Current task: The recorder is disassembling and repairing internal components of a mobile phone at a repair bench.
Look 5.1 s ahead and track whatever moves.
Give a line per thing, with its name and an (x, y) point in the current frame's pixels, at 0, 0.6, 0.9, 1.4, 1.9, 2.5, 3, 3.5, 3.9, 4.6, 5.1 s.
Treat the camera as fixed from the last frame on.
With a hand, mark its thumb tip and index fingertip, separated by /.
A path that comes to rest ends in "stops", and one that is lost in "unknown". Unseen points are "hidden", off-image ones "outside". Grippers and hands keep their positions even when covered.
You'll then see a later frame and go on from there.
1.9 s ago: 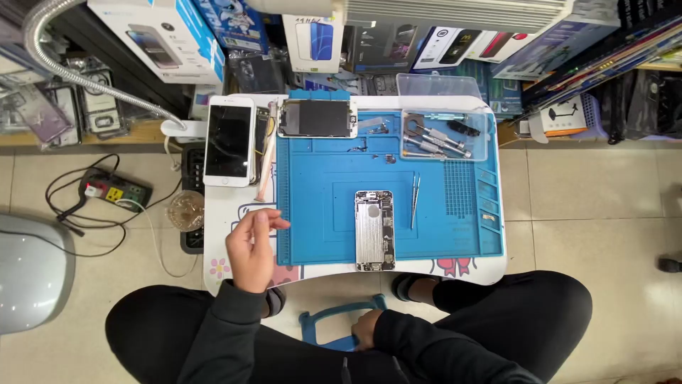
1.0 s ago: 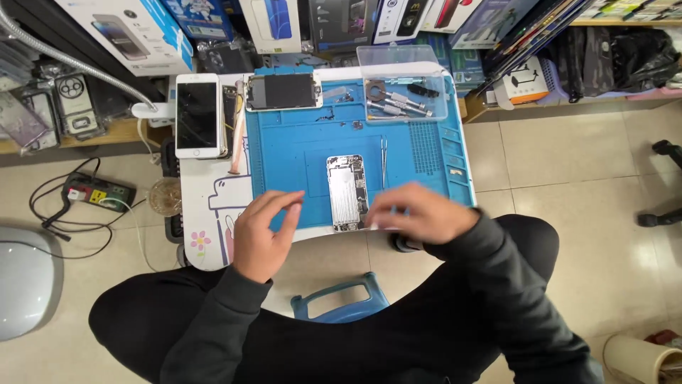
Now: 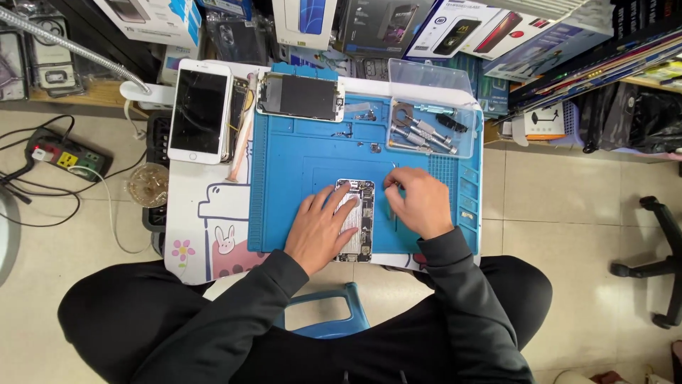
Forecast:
curved metal tweezers: (395, 194) (390, 185) (413, 168) (408, 178) (403, 180) (389, 207) stops
silver precision screwdriver: (435, 133) (435, 133) (435, 133) (435, 133) (435, 133) (435, 133) (435, 133) (435, 133) (417, 131) (457, 134) (432, 130)
left hand: (356, 226)/(355, 200) (353, 233)/(353, 205) (367, 243)/(356, 208) (364, 236)/(358, 205) (365, 236)/(356, 206) (363, 235)/(359, 202) (368, 234)/(359, 196) (373, 235)/(357, 193) (367, 232)/(353, 191) stops
right hand: (394, 187)/(389, 189) (396, 177)/(387, 170) (397, 173)/(397, 176) (391, 178)/(390, 176) (391, 179)/(394, 175) (388, 192)/(382, 192) (430, 157)/(427, 154) (435, 142)/(436, 136) (422, 137)/(427, 132) (457, 133)/(457, 127) (447, 133)/(440, 128)

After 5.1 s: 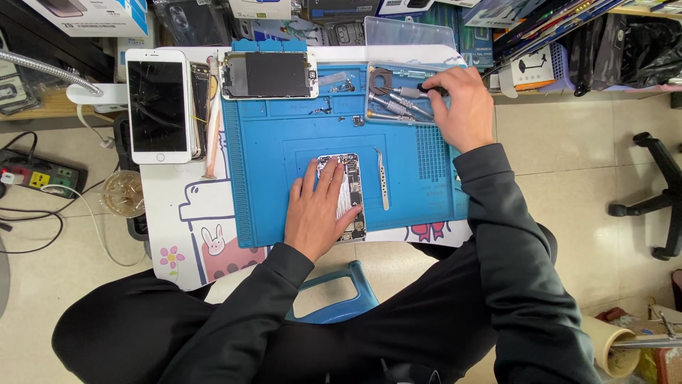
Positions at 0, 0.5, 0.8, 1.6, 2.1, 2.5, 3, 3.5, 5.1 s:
silver precision screwdriver: (418, 93) (416, 98) (448, 87) (421, 110) (471, 136) (424, 139) (395, 159) (376, 167) (336, 167)
left hand: (361, 206)/(342, 167) (362, 206)/(341, 168) (360, 206)/(337, 166) (353, 208)/(345, 182) (436, 295)/(412, 296) outside outside outside unknown
right hand: (434, 94)/(426, 89) (427, 112)/(430, 108) (449, 89)/(454, 81) (426, 120)/(429, 114) (440, 114)/(432, 108) (405, 140)/(413, 139) (370, 165)/(368, 159) (362, 166)/(361, 159) (354, 151)/(346, 140)

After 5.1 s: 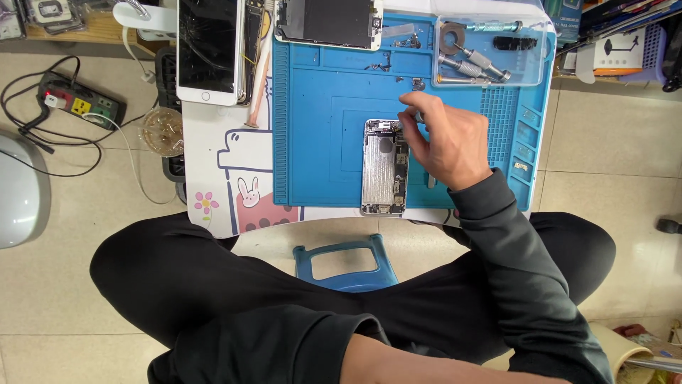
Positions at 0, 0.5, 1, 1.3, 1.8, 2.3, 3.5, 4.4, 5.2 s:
silver precision screwdriver: (411, 114) (404, 116) (415, 118) (410, 116) (408, 116) (408, 116) (413, 114) (416, 123) (474, 101)
right hand: (407, 112)/(404, 98) (400, 110)/(398, 104) (407, 114)/(408, 103) (408, 113)/(404, 102) (405, 113)/(399, 105) (403, 112)/(397, 102) (413, 112)/(404, 100) (408, 114)/(409, 120) (489, 92)/(508, 81)

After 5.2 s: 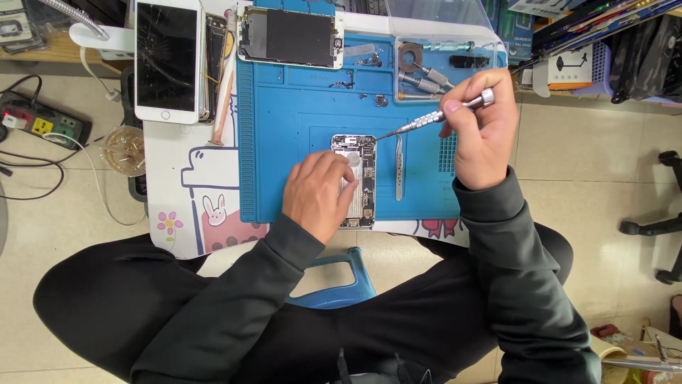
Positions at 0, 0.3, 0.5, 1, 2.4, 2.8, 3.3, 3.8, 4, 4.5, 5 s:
curved metal tweezers: (399, 167) (399, 167) (399, 167) (399, 167) (399, 167) (399, 167) (401, 167) (428, 141) (451, 135) (470, 115) (432, 122)
silver precision screwdriver: (439, 115) (438, 121) (431, 119) (426, 117) (375, 169) (365, 179) (369, 185) (368, 191) (368, 198) (374, 205) (372, 209)
left hand: (352, 184)/(347, 181) (343, 156)/(360, 148) (353, 157)/(374, 139) (354, 163)/(371, 146) (350, 162)/(351, 135) (350, 159)/(336, 122) (351, 160)/(344, 127) (358, 169)/(356, 140) (361, 174)/(360, 147) (370, 179)/(372, 150) (371, 185)/(374, 157)
right hand: (453, 106)/(469, 96) (455, 105)/(472, 97) (446, 99)/(463, 95) (442, 96)/(456, 93) (390, 172)/(400, 178) (369, 186)/(381, 187) (394, 154)/(411, 155) (418, 136)/(428, 128) (447, 135)/(424, 127) (426, 147)/(418, 144) (405, 158)/(405, 155)

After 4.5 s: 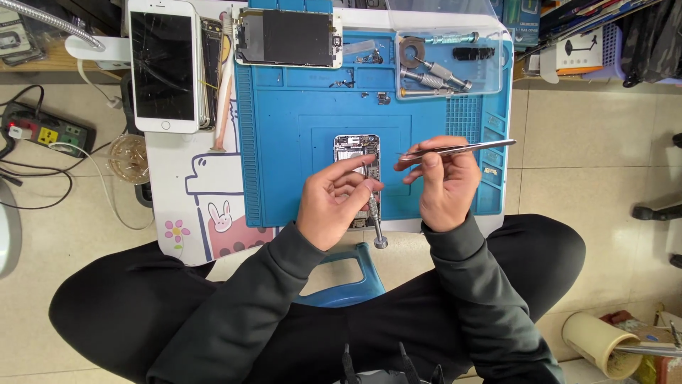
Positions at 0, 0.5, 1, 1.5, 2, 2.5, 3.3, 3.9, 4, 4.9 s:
curved metal tweezers: (456, 149) (426, 168) (408, 174) (406, 176) (403, 177) (407, 127) (369, 113) (371, 113) (370, 113) (388, 177)
silver precision screwdriver: (375, 211) (373, 216) (370, 216) (370, 218) (369, 216) (371, 223) (370, 238) (372, 240) (372, 240) (357, 164)
left hand: (370, 185)/(372, 156) (371, 192)/(374, 163) (370, 192)/(370, 164) (371, 191)/(371, 164) (369, 191)/(369, 164) (371, 197)/(374, 170) (376, 217)/(386, 192) (378, 218)/(388, 194) (378, 219)/(388, 194) (331, 149)/(330, 141)
right hand: (426, 153)/(417, 149) (404, 166)/(405, 161) (386, 170)/(388, 169) (384, 169)/(384, 169) (382, 168)/(383, 169) (396, 119)/(390, 119) (367, 105)/(364, 102) (367, 105)/(365, 101) (367, 105)/(364, 101) (367, 178)/(365, 161)

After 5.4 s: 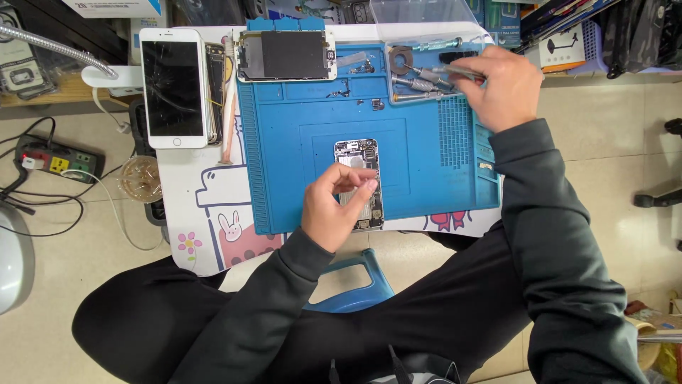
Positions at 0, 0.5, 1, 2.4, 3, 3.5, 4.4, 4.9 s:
curved metal tweezers: (469, 73) (468, 58) (535, 54) (477, 77) (467, 91) (462, 89) (433, 110) (436, 139)
silver precision screwdriver: (448, 73) (441, 60) (444, 55) stops
left hand: (373, 188)/(361, 190) (403, 226)/(400, 234) (428, 308)/(414, 306) (421, 326)/(445, 287) (420, 325)/(443, 285) (419, 325)/(443, 287) (419, 289)/(426, 265) (342, 201)/(328, 174)
right hand: (455, 79)/(453, 65) (452, 66)/(455, 51) (504, 59)/(483, 74) (475, 92)/(474, 91) (449, 100)/(476, 97) (438, 95)/(464, 84) (433, 116)/(436, 110) (433, 104)/(449, 103)

